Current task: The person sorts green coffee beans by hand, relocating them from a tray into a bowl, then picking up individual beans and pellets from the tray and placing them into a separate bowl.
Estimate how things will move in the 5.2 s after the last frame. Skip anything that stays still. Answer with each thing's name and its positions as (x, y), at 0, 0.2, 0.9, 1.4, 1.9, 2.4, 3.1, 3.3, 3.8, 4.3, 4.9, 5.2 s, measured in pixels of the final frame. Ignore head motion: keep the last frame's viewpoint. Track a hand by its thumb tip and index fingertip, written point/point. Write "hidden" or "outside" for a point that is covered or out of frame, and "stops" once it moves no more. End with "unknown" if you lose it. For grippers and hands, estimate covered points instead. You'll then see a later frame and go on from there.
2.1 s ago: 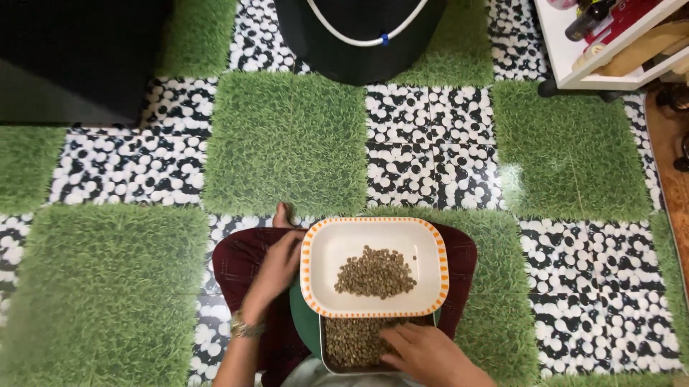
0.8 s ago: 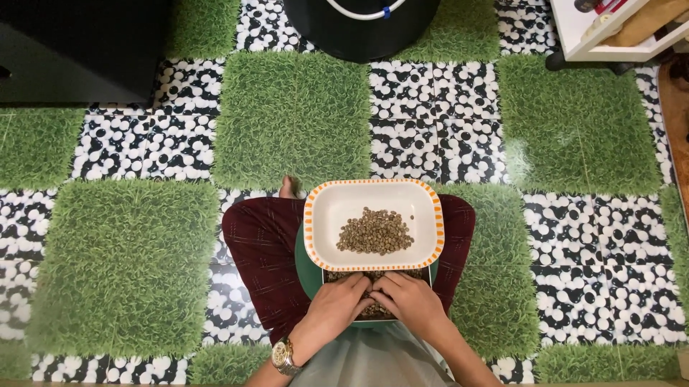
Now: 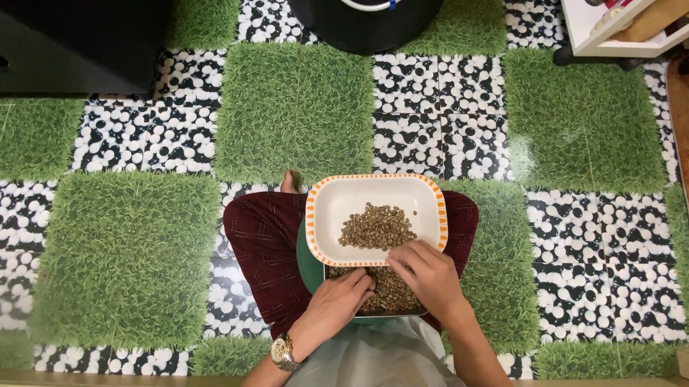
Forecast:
left hand: (370, 292)/(365, 288) (370, 292)/(365, 288) (378, 291)/(377, 287) (359, 230)/(369, 225) (372, 233)/(371, 232) (369, 288)/(369, 282) (365, 292)/(365, 287) (363, 296)/(365, 290) (371, 308)/(375, 301) (365, 257)/(369, 250) (372, 294)/(368, 287) (366, 298)/(362, 289)
right hand: (391, 260)/(392, 258) (386, 292)/(388, 285) (383, 294)/(391, 286) (394, 274)/(394, 269) (391, 279)/(394, 274) (387, 296)/(389, 282) (386, 292)/(390, 287) (385, 293)/(389, 288) (394, 255)/(399, 248) (381, 300)/(383, 282) stops

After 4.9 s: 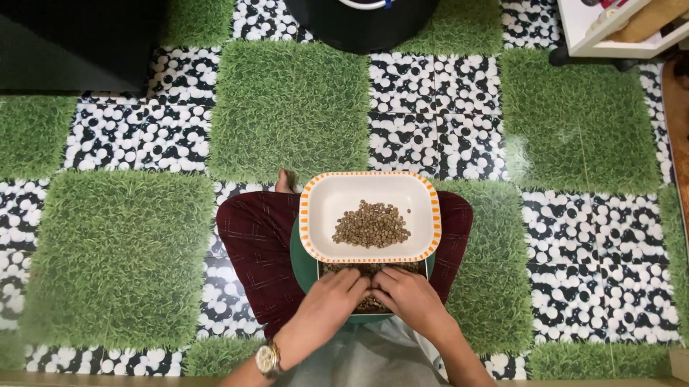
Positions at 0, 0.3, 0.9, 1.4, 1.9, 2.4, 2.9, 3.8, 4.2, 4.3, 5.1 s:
left hand: (367, 294)/(363, 287) (362, 298)/(358, 289) (361, 298)/(358, 294) (363, 302)/(361, 298) (372, 303)/(366, 297) (356, 258)/(366, 248) (358, 295)/(358, 290) (354, 297)/(356, 294) (356, 299)/(359, 296) (357, 300)/(358, 298) (370, 288)/(371, 283)
right hand: (374, 293)/(379, 285) (374, 297)/(378, 287) (373, 296)/(380, 290) (377, 297)/(380, 292) (403, 247)/(405, 246) (390, 289)/(389, 277) (383, 292)/(385, 283) (386, 291)/(388, 286) (399, 249)/(399, 244) (401, 247)/(401, 242) (378, 284)/(379, 279)

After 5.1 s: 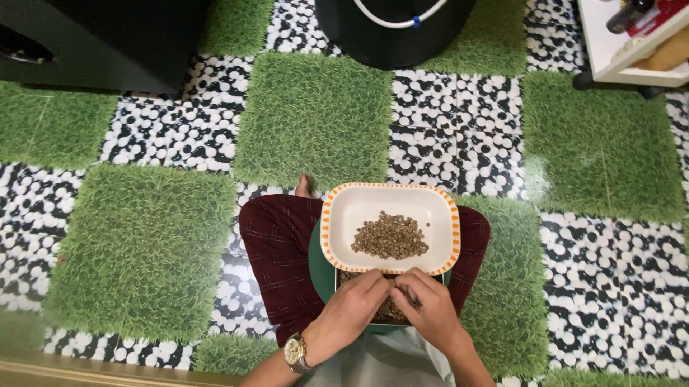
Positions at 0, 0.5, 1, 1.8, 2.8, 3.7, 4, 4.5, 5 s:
green coffee bean: (392, 284) (407, 255) hidden hidden hidden hidden hidden hidden hidden
left hand: (387, 295)/(388, 291) (382, 254)/(383, 256) (384, 302)/(377, 300) (373, 299)/(375, 298) (367, 300)/(369, 300) (378, 268)/(384, 258) (385, 276)/(381, 273) (373, 303)/(377, 295) (375, 306)/(377, 300)
right hand: (393, 292)/(395, 288) (410, 257)/(409, 258) (393, 309)/(397, 291) (390, 301)/(393, 294) (391, 303)/(394, 298) (389, 307)/(396, 304) (410, 266)/(410, 259) (398, 301)/(397, 293) (392, 308)/(394, 298)

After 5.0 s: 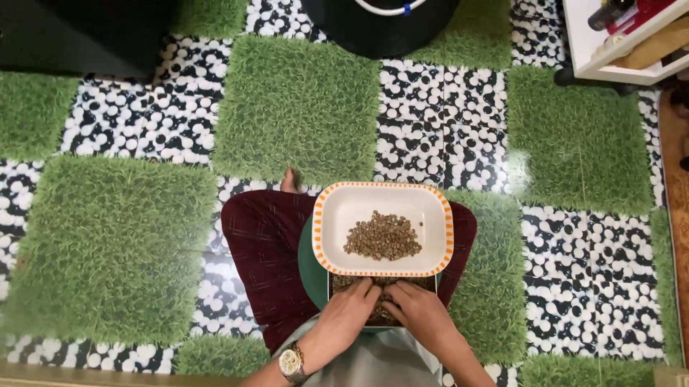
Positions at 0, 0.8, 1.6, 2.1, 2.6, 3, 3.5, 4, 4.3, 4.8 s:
left hand: (370, 305)/(372, 298) (373, 312)/(379, 301) (365, 258)/(373, 243) (382, 286)/(378, 286) (360, 295)/(361, 288) (357, 303)/(364, 294) (368, 311)/(373, 304) (364, 253)/(373, 241) (375, 253)/(378, 236) (369, 308)/(364, 302)
right hand: (386, 306)/(388, 295) (406, 296)/(406, 291) (402, 303)/(400, 292) (390, 299)/(394, 285) (386, 294)/(386, 288) (384, 299)/(387, 293) (408, 257)/(405, 250) (392, 303)/(392, 296) (384, 306)/(388, 291) (386, 299)/(390, 294)

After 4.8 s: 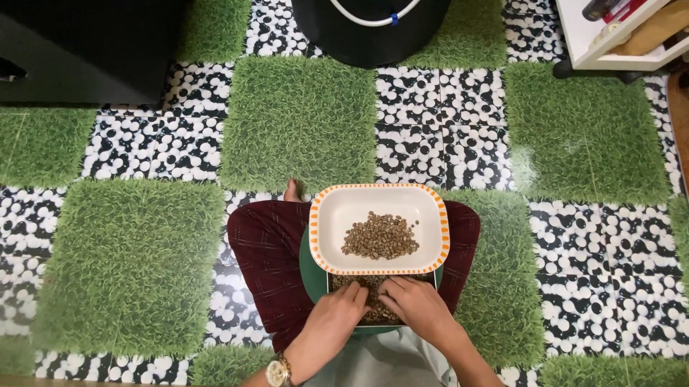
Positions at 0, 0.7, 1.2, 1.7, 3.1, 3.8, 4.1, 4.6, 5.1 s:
left hand: (365, 308)/(360, 303) (364, 299)/(363, 299) (387, 308)/(379, 306) (367, 256)/(363, 255) (371, 301)/(365, 297) (373, 303)/(368, 301) (366, 307)/(367, 304) (366, 305)/(366, 305) (378, 303)/(366, 304)
right hand: (382, 300)/(386, 294) (381, 299)/(384, 294) (404, 260)/(404, 253) (384, 309)/(381, 295) (380, 298)/(385, 294) (394, 261)/(395, 257) (378, 302)/(386, 298) (379, 303)/(383, 300) (380, 304)/(381, 301)

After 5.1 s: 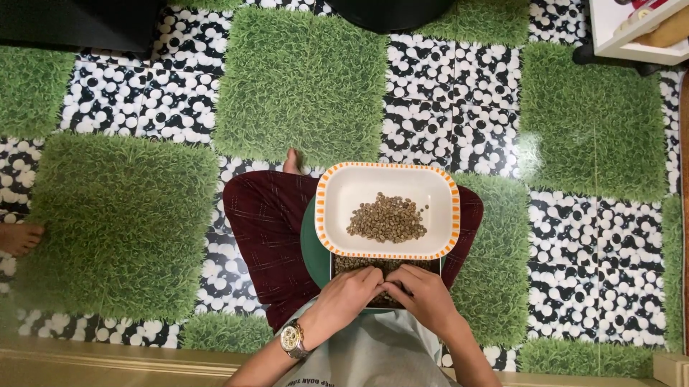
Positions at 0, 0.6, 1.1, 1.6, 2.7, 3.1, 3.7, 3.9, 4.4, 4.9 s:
left hand: (385, 287)/(372, 287) (371, 269)/(379, 261) (395, 200)/(395, 199) (390, 200)/(393, 198) (385, 215)/(376, 204) (394, 286)/(391, 281) (386, 287)/(392, 278) (393, 292)/(397, 282) (380, 205)/(384, 198) (379, 198)/(382, 197)
right hand: (387, 288)/(387, 285) (386, 287)/(386, 282) (389, 288)/(387, 284) (399, 250)/(399, 247) (400, 245)/(396, 236) (401, 229)/(398, 218) (402, 228)/(404, 221) (404, 227)/(407, 222) (402, 271)/(405, 263) (374, 277)/(375, 265)

